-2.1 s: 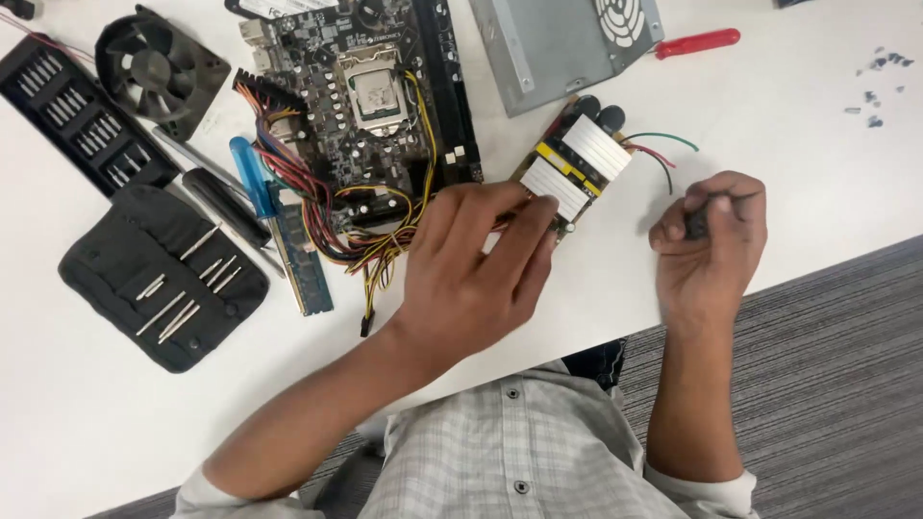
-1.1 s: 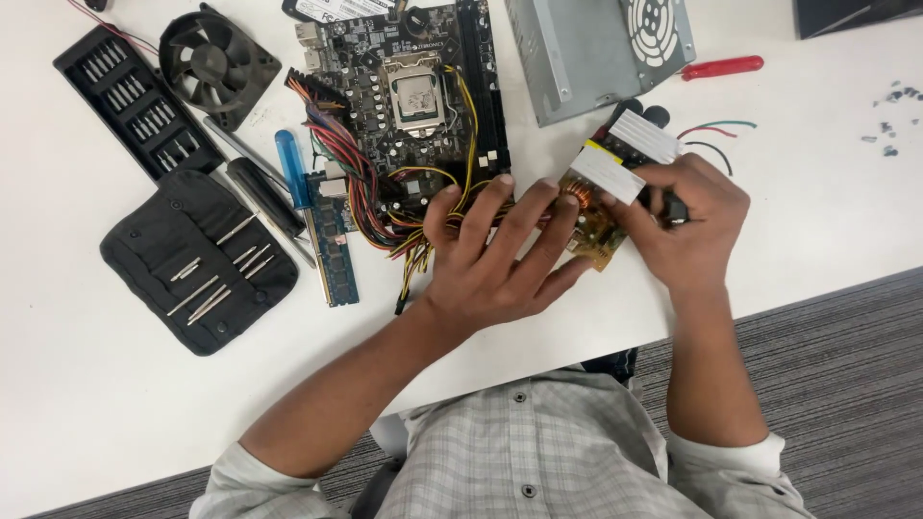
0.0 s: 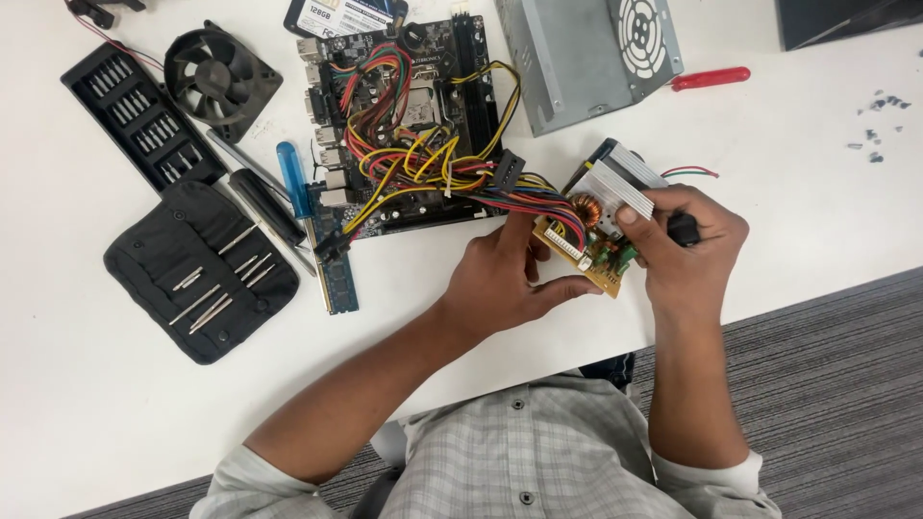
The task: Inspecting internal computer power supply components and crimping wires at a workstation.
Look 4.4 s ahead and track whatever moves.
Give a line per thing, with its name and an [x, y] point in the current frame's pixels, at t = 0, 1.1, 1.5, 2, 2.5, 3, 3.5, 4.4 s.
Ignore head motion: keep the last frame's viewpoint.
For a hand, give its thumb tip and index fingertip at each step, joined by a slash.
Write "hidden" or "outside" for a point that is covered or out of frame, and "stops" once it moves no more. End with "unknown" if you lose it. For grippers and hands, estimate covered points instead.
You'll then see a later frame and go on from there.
power supply circuit board with heatsinks and attached wires: [609, 205] [595, 208] [592, 212] [591, 210] [597, 214] [594, 211] [591, 212] [598, 210]
black AC power socket: [682, 228] [663, 231] [663, 234] [669, 232] [689, 243] [693, 244] [678, 247] [651, 262]
left hand: [591, 297]/[547, 208] [554, 268]/[558, 224] [553, 262]/[559, 216] [550, 260]/[557, 215] [551, 271]/[561, 229] [544, 262]/[556, 215] [550, 270]/[554, 245] [561, 270]/[566, 218]
right hand: [622, 207]/[633, 204] [596, 225]/[613, 209] [595, 228]/[613, 208] [599, 229]/[622, 195] [669, 220]/[669, 227] [687, 215]/[671, 225] [659, 219]/[648, 217] [609, 235]/[630, 206]

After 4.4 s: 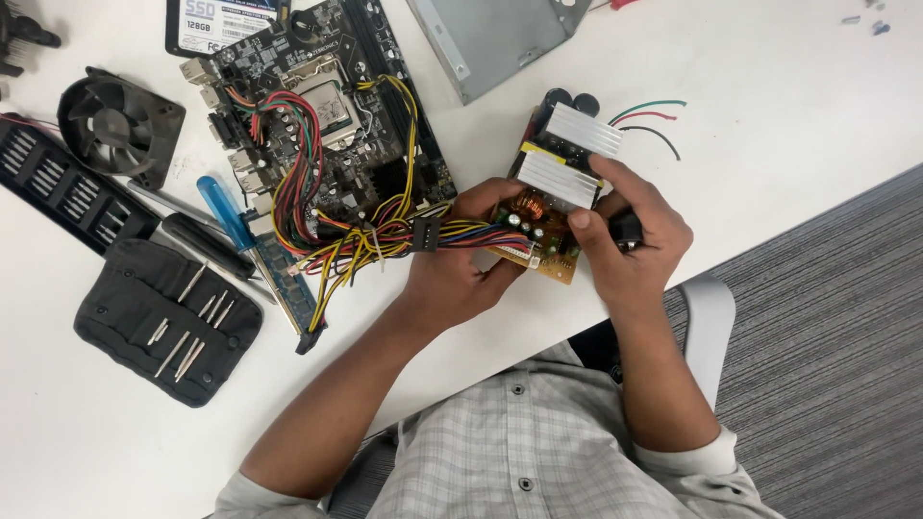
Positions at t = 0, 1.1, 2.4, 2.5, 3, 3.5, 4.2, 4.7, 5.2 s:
black AC power socket: [626, 229] [624, 261] [614, 252] [608, 251] [602, 252] [622, 257] [638, 253] [622, 254] hidden
left hand: [529, 253]/[520, 199] [530, 257]/[517, 203] [533, 266]/[523, 236] [533, 265]/[521, 232] [531, 265]/[520, 228] [531, 261]/[518, 233] [528, 262]/[517, 243] [527, 263]/[513, 239] [528, 267]/[515, 250]
right hand: [574, 207]/[596, 167] [573, 227]/[570, 195] [558, 277]/[525, 188] [550, 276]/[522, 188] [546, 265]/[520, 175] [563, 257]/[545, 178] [583, 271]/[560, 187] [569, 294]/[544, 184] [681, 216]/[664, 214]

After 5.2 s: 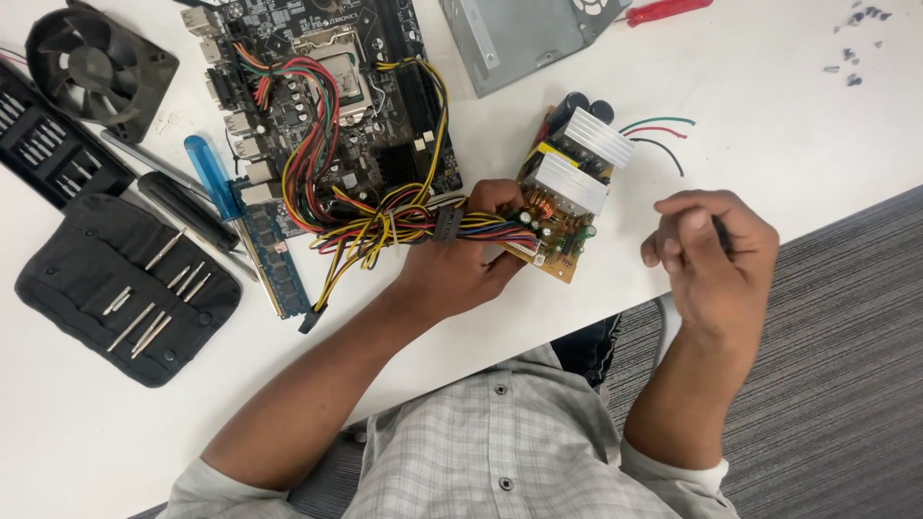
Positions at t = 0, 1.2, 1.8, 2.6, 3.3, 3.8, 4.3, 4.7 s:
power supply circuit board with heatsinks and attached wires: [568, 182] [555, 166] [559, 167] [560, 188] [563, 181] [576, 204] [585, 203] [586, 203]
black AC power socket: hidden [657, 152] [671, 167] [673, 185] [643, 198] [660, 181] [668, 185] [706, 173]
left hand: [530, 252]/[520, 233] [507, 250]/[498, 203] [517, 274]/[487, 206] [542, 303]/[530, 285] [620, 181]/[614, 166] [634, 131]/[639, 120] [626, 105]/[624, 103] [634, 110]/[631, 105]
right hand: [684, 211]/[667, 208] [618, 123]/[621, 123] [631, 133]/[634, 138] [631, 167]/[634, 164] [610, 179]/[611, 170] [627, 162]/[629, 160] [641, 161]/[641, 165] [685, 127]/[679, 132]

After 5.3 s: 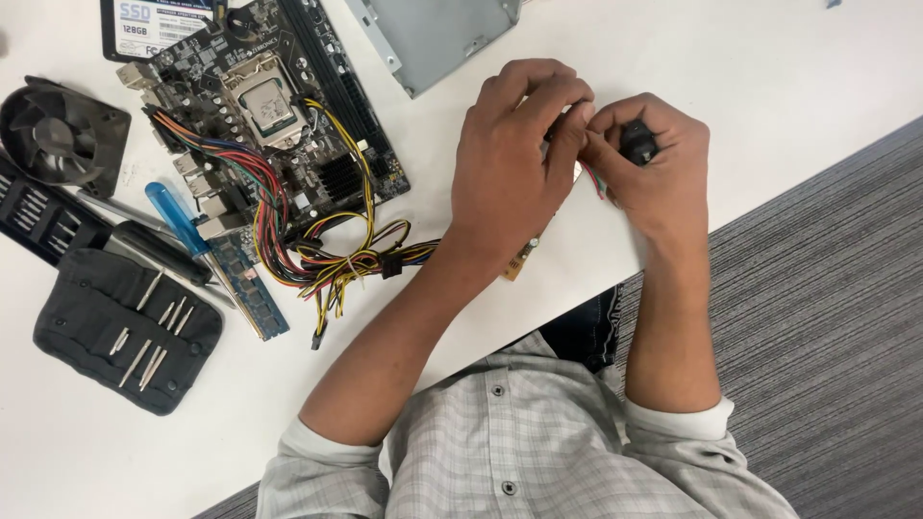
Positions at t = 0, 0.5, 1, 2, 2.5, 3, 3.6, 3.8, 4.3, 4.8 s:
power supply circuit board with heatsinks and attached wires: [534, 231] [532, 238] [527, 188] [535, 189] [528, 183] [579, 195] [575, 199] [578, 199] [588, 199] [592, 202]
black AC power socket: [637, 143] [627, 142] [622, 153] [629, 156] [653, 160] hidden hidden hidden hidden hidden
left hand: [583, 107]/[580, 101] [585, 112]/[582, 107] [563, 208]/[501, 119] [557, 230]/[492, 172] [548, 217]/[493, 171] [559, 230]/[517, 161] [578, 288]/[505, 162] [571, 283]/[512, 165] [566, 257]/[530, 160] [564, 255]/[533, 164]
right hand: [578, 134]/[593, 136] [573, 124]/[581, 141] [578, 137]/[580, 127] [589, 128]/[586, 135] [615, 124]/[604, 115] [642, 237]/[585, 120] [597, 266]/[567, 170] [596, 269]/[573, 160] [596, 274]/[584, 169] [577, 261]/[595, 156]

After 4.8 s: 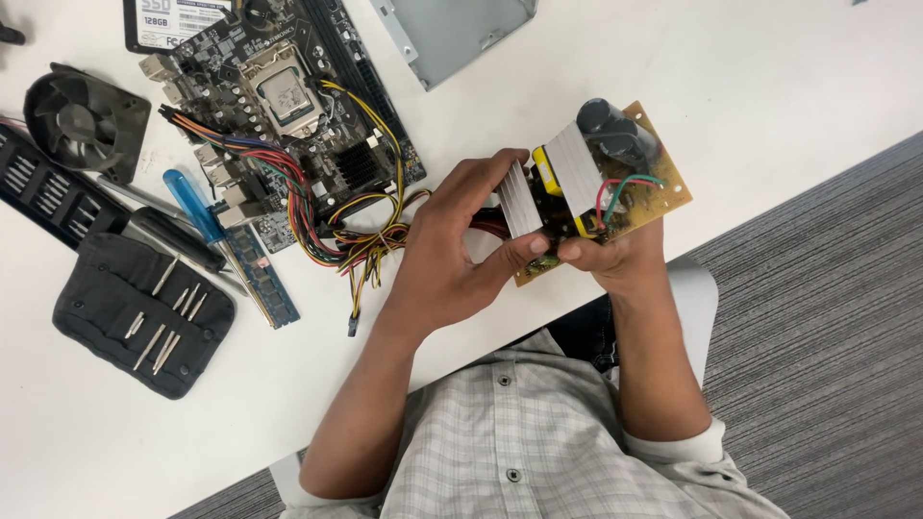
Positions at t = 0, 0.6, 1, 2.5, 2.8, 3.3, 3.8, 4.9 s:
power supply circuit board with heatsinks and attached wires: [583, 190] [575, 193] [569, 196] [464, 171] [464, 174] [470, 174] [434, 146] [434, 146]
black AC power socket: hidden hidden hidden [600, 169] [603, 159] [593, 166] [579, 170] [592, 181]
left hand: [549, 240]/[521, 152] [551, 244]/[523, 156] [549, 244]/[516, 159] [505, 207]/[435, 159] [505, 204]/[433, 145] [526, 217]/[475, 159] [550, 187]/[543, 172] [547, 190]/[541, 184]
right hand: [566, 248]/[589, 146] [567, 247]/[591, 152] [574, 240]/[592, 148] [631, 184]/[615, 108] [594, 183]/[609, 114] [571, 187]/[595, 123] [553, 189]/[579, 134] [568, 188]/[609, 167]

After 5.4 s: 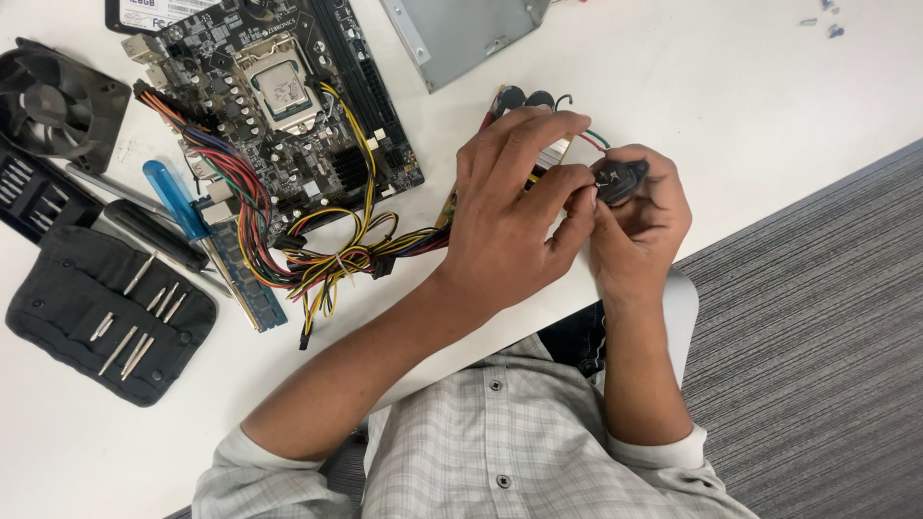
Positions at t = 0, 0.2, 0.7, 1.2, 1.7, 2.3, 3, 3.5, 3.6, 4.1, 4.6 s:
power supply circuit board with heatsinks and attached wires: [534, 164] [534, 164] [534, 164] [534, 164] [534, 164] [534, 164] [534, 164] [578, 108] [591, 115] [598, 119] hidden
black AC power socket: [619, 180] [619, 180] [616, 188] [633, 203] [637, 211] [636, 210] [624, 206] [652, 141] [647, 139] [664, 112] [652, 80]
left hand: [585, 189]/[578, 186] [587, 191]/[578, 189] [586, 186]/[586, 179] [615, 208]/[608, 189] [631, 224]/[611, 194] [633, 231]/[611, 199] [611, 212]/[617, 183] [589, 140]/[597, 117] [595, 142]/[599, 125] [617, 131]/[607, 119] [638, 154]/[627, 131]
right hand: [589, 187]/[616, 154] [593, 190]/[612, 160] [613, 206]/[603, 176] [665, 211]/[597, 189] [672, 205]/[624, 225] [675, 201]/[612, 217] [659, 206]/[605, 183] [656, 159]/[682, 101] [653, 156]/[672, 104] [657, 110]/[668, 100] [657, 75]/[668, 46]

